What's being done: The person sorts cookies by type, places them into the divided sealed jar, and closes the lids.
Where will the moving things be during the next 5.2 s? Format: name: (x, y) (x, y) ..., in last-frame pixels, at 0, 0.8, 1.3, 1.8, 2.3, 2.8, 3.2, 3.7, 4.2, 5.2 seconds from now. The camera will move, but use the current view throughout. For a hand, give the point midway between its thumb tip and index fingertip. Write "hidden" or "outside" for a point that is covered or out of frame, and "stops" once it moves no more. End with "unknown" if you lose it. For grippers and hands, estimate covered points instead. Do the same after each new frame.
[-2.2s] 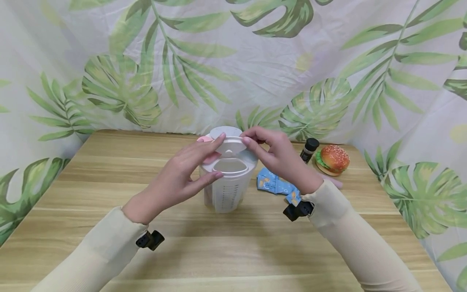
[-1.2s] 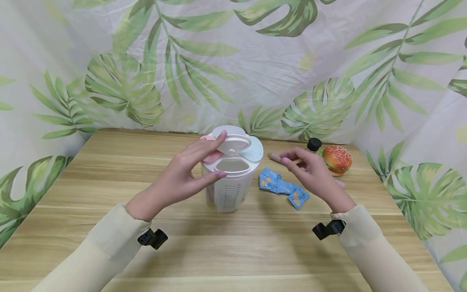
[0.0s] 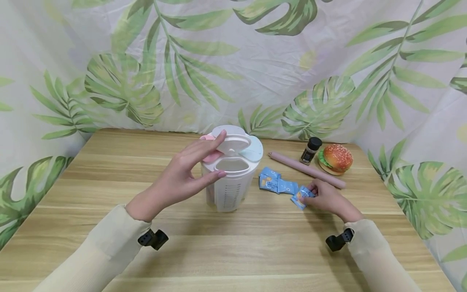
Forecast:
blue cookie packet: (301, 197) (303, 183) (287, 162) (260, 152) (237, 158) (231, 165) hidden hidden hidden hidden
right hand: (294, 195) (294, 177) (281, 157) (258, 147) (236, 156) (230, 166) (231, 169) (235, 168) (264, 159) (275, 183)

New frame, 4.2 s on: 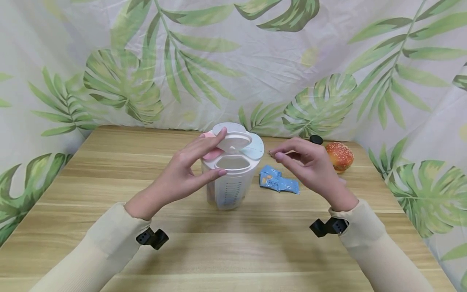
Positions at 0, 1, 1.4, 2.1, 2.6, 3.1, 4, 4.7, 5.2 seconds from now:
blue cookie packet: (289, 186) (288, 185) (289, 185) (296, 187) (293, 172) (280, 149) (233, 161) (228, 167) hidden
right hand: (265, 157) (276, 181) (277, 181) (285, 181) (284, 165) (278, 143) (229, 161) (227, 169) (228, 171)

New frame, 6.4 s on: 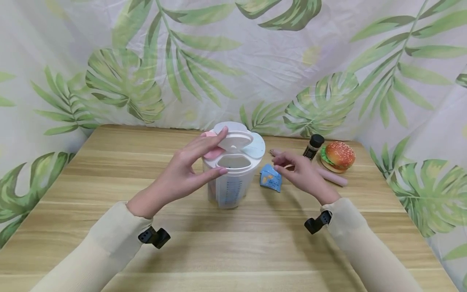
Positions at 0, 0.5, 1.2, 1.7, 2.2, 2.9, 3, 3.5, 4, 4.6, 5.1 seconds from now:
blue cookie packet: (271, 181) (269, 182) (269, 182) (270, 183) (270, 178) (279, 145) (281, 139) (266, 132) (232, 157) (223, 164) hidden
right hand: (265, 164) (258, 178) (258, 177) (257, 179) (261, 172) (275, 143) (278, 139) (269, 132) (235, 156) (229, 168) (228, 170)

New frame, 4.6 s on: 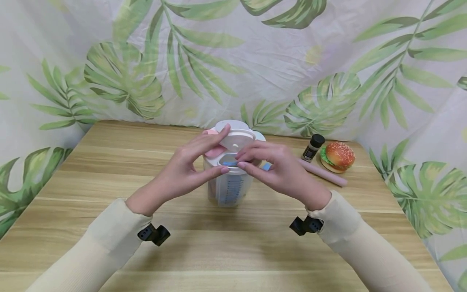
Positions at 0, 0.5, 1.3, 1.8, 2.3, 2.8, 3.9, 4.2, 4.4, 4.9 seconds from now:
blue cookie packet: (267, 166) (267, 166) (267, 166) (267, 166) (271, 171) (273, 173) (276, 177) (277, 166) (281, 156) (294, 132)
right hand: (230, 167) (229, 169) (262, 143) (265, 157) (262, 166) (262, 166) (266, 169) (270, 161) (273, 152) (284, 130)

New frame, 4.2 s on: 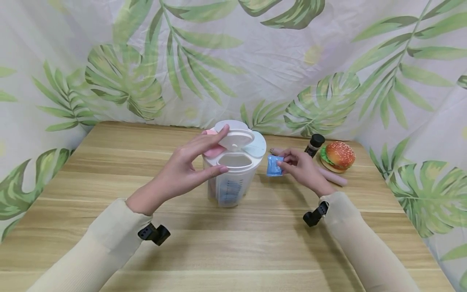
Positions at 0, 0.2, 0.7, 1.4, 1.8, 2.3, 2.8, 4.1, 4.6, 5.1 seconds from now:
white flip lid of the jar: (236, 140) (236, 140) (236, 141) (234, 141) (236, 140) (235, 141) (235, 141) (234, 140) (235, 144) (235, 151)
blue cookie packet: (275, 165) (278, 156) (286, 131) (249, 152) (231, 160) (226, 163) hidden hidden hidden hidden
right hand: (269, 161) (273, 152) (283, 130) (249, 150) (234, 159) (232, 164) (233, 165) (238, 137) (240, 144) (239, 156)

